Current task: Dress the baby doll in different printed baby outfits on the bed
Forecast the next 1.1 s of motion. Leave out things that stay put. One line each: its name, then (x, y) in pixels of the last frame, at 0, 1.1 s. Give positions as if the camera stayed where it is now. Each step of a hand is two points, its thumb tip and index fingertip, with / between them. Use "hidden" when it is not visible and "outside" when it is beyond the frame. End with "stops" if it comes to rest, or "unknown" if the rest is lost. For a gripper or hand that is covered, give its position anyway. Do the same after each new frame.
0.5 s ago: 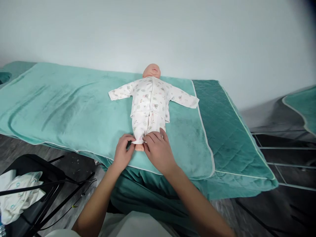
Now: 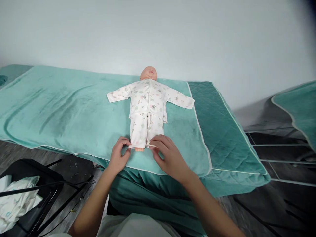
left hand: (128, 147)/(131, 146) (111, 100)/(111, 93)
right hand: (155, 150)/(149, 146) (183, 112)/(187, 105)

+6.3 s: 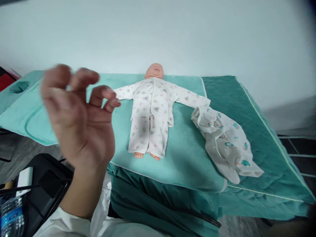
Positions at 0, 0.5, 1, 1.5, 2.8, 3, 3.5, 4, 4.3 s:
left hand: (80, 80)/(85, 75) (149, 79)/(152, 78) (152, 79)/(157, 78) (152, 81)/(158, 80) (153, 86)/(155, 85) (153, 87)/(156, 86) (150, 90)/(150, 92) (153, 98)/(152, 100) (153, 98)/(151, 100)

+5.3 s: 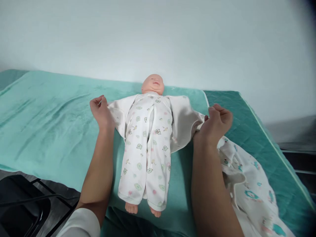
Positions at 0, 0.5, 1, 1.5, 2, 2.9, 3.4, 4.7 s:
baby doll: (150, 128) (150, 128) (150, 128) (151, 129) (161, 130) (155, 131) (156, 129) (142, 126)
white printed baby shirt: (179, 120) (173, 130) (125, 123) (123, 126) (130, 122) (180, 131) (181, 128) (174, 127)
left hand: (105, 99)/(104, 99) (130, 101)/(132, 98) (120, 103)/(123, 101) (121, 102)/(124, 103) (113, 106)/(118, 101) (120, 110)/(123, 103) (177, 110)/(179, 110) (168, 104)/(173, 100)
right hand: (208, 109)/(210, 108) (173, 106)/(167, 100) (151, 102)/(145, 98) (127, 108)/(125, 102) (139, 100)/(143, 97) (178, 111)/(174, 103) (185, 108)/(182, 105) (198, 112)/(192, 108)

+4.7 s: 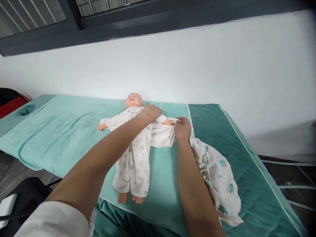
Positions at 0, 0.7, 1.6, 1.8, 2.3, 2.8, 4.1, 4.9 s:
left hand: (153, 116)/(158, 113) (159, 122)/(160, 117) (134, 121)/(131, 120) (133, 121)/(129, 122) (128, 122)/(127, 122) (127, 126)/(126, 128) (129, 129)/(128, 131) (129, 148)/(125, 150)
right hand: (179, 122)/(176, 119) (172, 123)/(168, 114) unknown

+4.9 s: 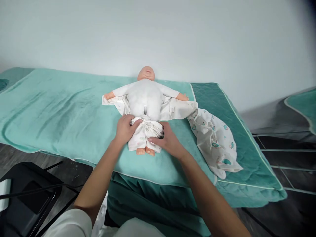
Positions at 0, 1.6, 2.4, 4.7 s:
baby doll: (146, 103) (146, 103) (146, 103) (88, 89)
white printed baby pants: (146, 135) (150, 165) (147, 153) (121, 134)
left hand: (140, 120)/(135, 124) (122, 168)/(121, 161) (103, 141)/(69, 133) (80, 92)/(83, 96)
right hand: (148, 137)/(155, 126) (156, 174)/(170, 165) unknown

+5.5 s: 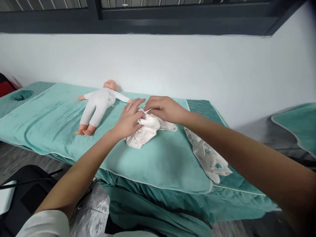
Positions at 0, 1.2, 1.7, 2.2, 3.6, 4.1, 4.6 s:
white printed baby shirt: (163, 124) (63, 156) (8, 204) (18, 207) hidden hidden (20, 195)
white printed baby pants: (142, 132) (69, 162) (8, 209) (18, 214) hidden hidden (15, 202)
left hand: (139, 122)/(142, 120) (60, 160)/(54, 154) (3, 209)/outside (10, 232)/outside unknown
right hand: (149, 110)/(146, 113) (131, 150)/(127, 145) (146, 144)/(143, 143) (146, 146)/(144, 145) stops

